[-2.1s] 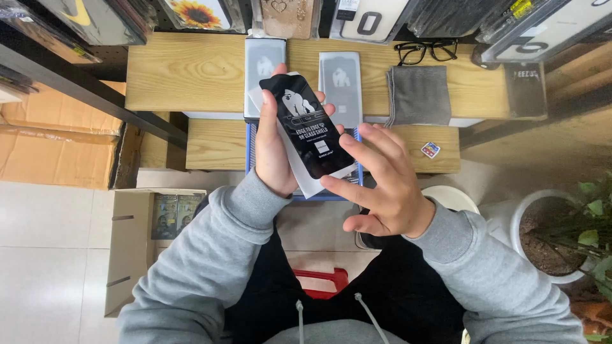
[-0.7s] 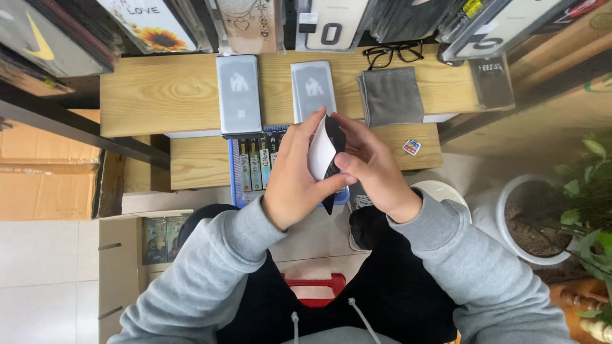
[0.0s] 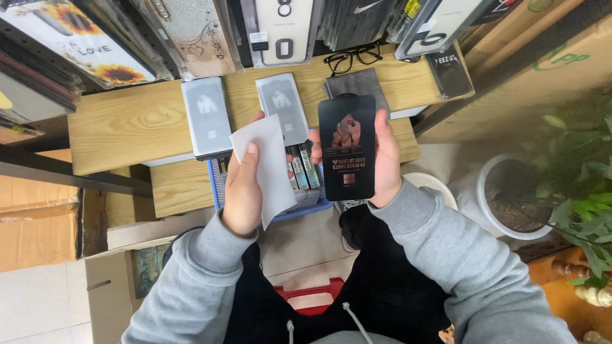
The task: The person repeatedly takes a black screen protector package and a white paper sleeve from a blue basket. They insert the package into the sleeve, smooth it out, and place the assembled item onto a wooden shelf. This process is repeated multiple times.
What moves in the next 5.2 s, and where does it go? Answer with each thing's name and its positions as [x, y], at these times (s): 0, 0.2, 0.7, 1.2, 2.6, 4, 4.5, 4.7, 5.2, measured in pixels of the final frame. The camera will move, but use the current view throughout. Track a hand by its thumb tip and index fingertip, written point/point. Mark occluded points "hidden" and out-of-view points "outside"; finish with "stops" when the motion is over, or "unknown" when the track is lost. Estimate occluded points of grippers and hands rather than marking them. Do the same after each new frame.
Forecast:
black screen protector with gorilla print: [347, 147] [346, 149] [347, 149] [341, 145] [337, 155] [370, 127] [343, 131] [331, 134] [287, 185]
white paper sleeve: [266, 169] [266, 170] [275, 169] [289, 172] [268, 173] [284, 160] [290, 160] [297, 161] [287, 185]
left hand: [252, 144]/[260, 117] [252, 144]/[264, 123] [256, 141]/[265, 135] [280, 138]/[298, 114] [266, 154]/[272, 122] [287, 157]/[286, 164] [283, 162]/[289, 152] [296, 166]/[295, 154] [299, 164]/[301, 158]
right hand: [384, 113]/[322, 122] [386, 113]/[317, 131] [386, 105]/[315, 123] [383, 103]/[311, 128] [374, 121]/[314, 109] [415, 116]/[403, 68] [371, 121]/[375, 91] [337, 144]/[356, 98] [297, 164]/[294, 146]

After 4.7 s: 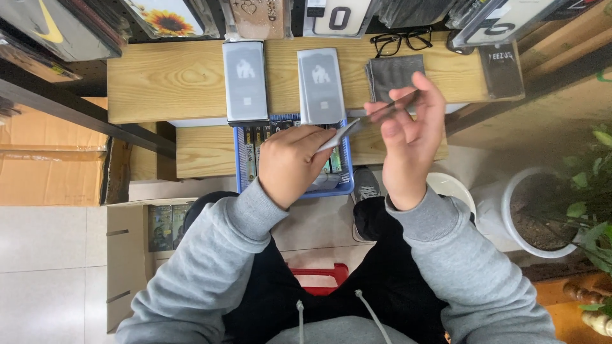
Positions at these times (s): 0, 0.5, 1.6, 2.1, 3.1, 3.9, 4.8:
black screen protector with gorilla print: [382, 113] [323, 160] [303, 141] [339, 168] [329, 174] [377, 139] [323, 184]
white paper sleeve: [335, 138] [323, 160] [302, 139] [339, 167] [329, 173] [377, 138] [323, 183]
left hand: [333, 143]/[334, 131] [338, 141]/[339, 136] [293, 102]/[297, 112] [341, 136]/[338, 140] [312, 119]/[318, 134] [345, 198]/[345, 188] [321, 127]/[324, 142]
right hand: [388, 124]/[415, 78] [339, 140]/[339, 120] [297, 185]/[295, 197] [351, 126]/[346, 150] [314, 156]/[305, 159] [393, 90]/[385, 103] [346, 128]/[339, 149]

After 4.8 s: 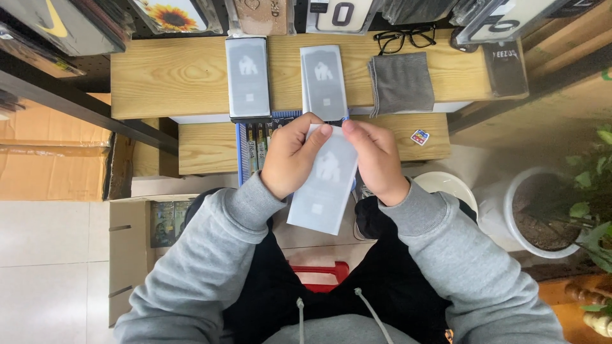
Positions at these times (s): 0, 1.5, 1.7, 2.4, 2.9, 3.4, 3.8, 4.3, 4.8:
black screen protector with gorilla print: [325, 179] [248, 76] stops
white paper sleeve: [325, 178] [248, 75] stops
black screen protector with gorilla print: [323, 82] [324, 80] [323, 80] [332, 87] [302, 102] [324, 120] [322, 103] [345, 155] [406, 109]
white paper sleeve: [323, 82] [324, 80] [323, 80] [332, 87] [302, 102] [324, 123] [323, 123] [342, 173] [359, 209]
left hand: [324, 123]/[327, 138] [264, 74]/[241, 64] [277, 84]/[245, 65] [292, 80]/[281, 58] [281, 67]/[321, 64] [314, 80]/[355, 94] [304, 87]/[351, 101] [350, 157]/[371, 143] [356, 205]/[393, 188]
right hand: [349, 125]/[342, 146] [318, 103]/[345, 76] [322, 103]/[343, 81] [346, 101]/[349, 104] [331, 130]/[334, 125] [312, 154]/[319, 164] [314, 151]/[313, 159] [384, 116]/[338, 86] [476, 51]/[421, 49]

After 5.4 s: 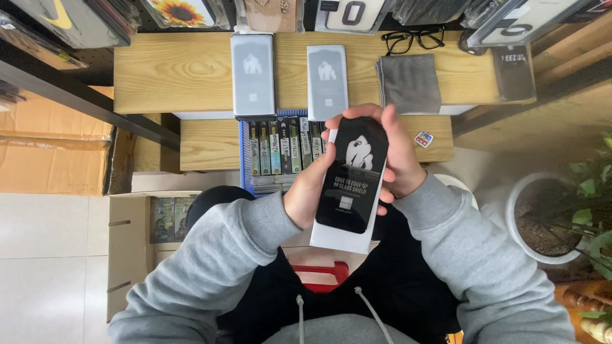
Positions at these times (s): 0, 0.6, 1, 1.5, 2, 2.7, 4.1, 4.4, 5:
black screen protector with gorilla print: [353, 175] [329, 162] [298, 139] [314, 153] [314, 149] [328, 169] [321, 153] [306, 143] [281, 127]
white paper sleeve: [344, 225] [305, 173] [291, 159] [291, 161] [292, 161] [307, 171] [298, 161] [295, 162] [295, 176]
left hand: [332, 140]/[388, 167] [299, 121]/[350, 127] [257, 106]/[316, 106] [277, 116]/[322, 100] [280, 113]/[328, 103] [307, 129]/[341, 123] [291, 119]/[337, 112] [271, 113]/[324, 109] [237, 98]/[294, 89]
right hand: [411, 97]/[362, 97] [348, 162]/[322, 113] [310, 237]/[275, 193] [329, 190]/[297, 147] [328, 210]/[301, 152] [337, 182]/[311, 128] [354, 156]/[346, 94] [343, 171]/[330, 113] [345, 219]/[321, 165]

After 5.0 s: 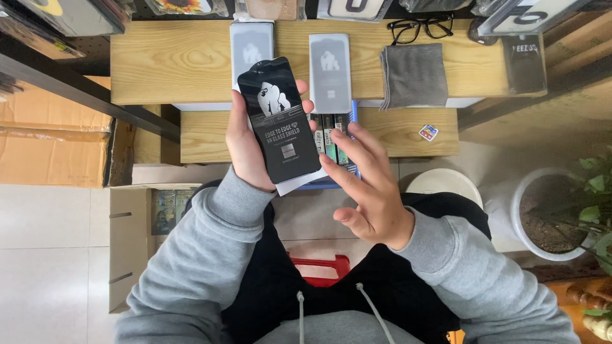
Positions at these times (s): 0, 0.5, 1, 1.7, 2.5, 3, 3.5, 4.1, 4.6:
black screen protector with gorilla print: [279, 120] [293, 129] [281, 129] [287, 130] [323, 149] [348, 163] [352, 157] [382, 152] [385, 150]
white paper sleeve: [294, 172] [284, 158] [297, 184] [298, 184] [304, 159] [329, 159] [336, 147] [307, 144] [307, 144]
left hand: [234, 90]/[294, 80] [249, 96]/[271, 66] [233, 94]/[272, 65] [237, 94]/[274, 68] [302, 120]/[315, 87] [361, 175]/[355, 110] [370, 174]/[342, 98] [310, 126]/[314, 86] [304, 119]/[317, 92]
right hand: [344, 218]/[320, 161] [323, 248]/[296, 198] [343, 233]/[316, 180] [350, 234]/[323, 180] [348, 227]/[314, 181] [379, 184]/[348, 140] [358, 148]/[349, 107] [430, 119]/[365, 100] [437, 124]/[369, 101]

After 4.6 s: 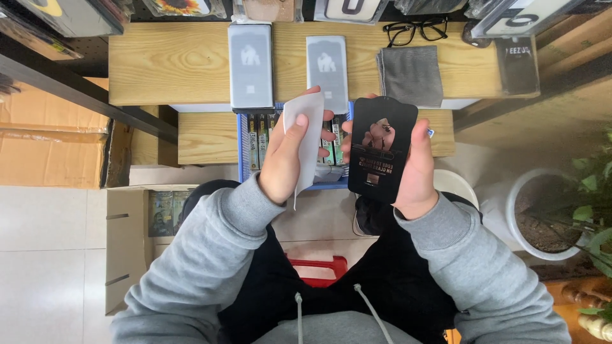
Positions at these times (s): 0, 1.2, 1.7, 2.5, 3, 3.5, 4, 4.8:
black screen protector with gorilla print: [381, 149] [379, 149] [380, 151] [380, 150] [380, 150] [379, 151] [404, 134] [409, 121]
white paper sleeve: [304, 143] [307, 147] [308, 147] [309, 148] [309, 148] [310, 149] [333, 135] [331, 142]
left hand: [301, 119]/[314, 92] [303, 118]/[319, 97] [303, 118]/[319, 98] [304, 118]/[320, 99] [304, 119]/[320, 99] [306, 119]/[324, 100] [331, 134]/[317, 156] [314, 146]/[333, 131]
right hand: [430, 123]/[365, 101] [427, 111]/[349, 121] [426, 117]/[352, 122] [427, 120]/[351, 121] [426, 117]/[348, 121] [427, 111]/[346, 119] [425, 153]/[456, 79] [464, 113]/[452, 81]

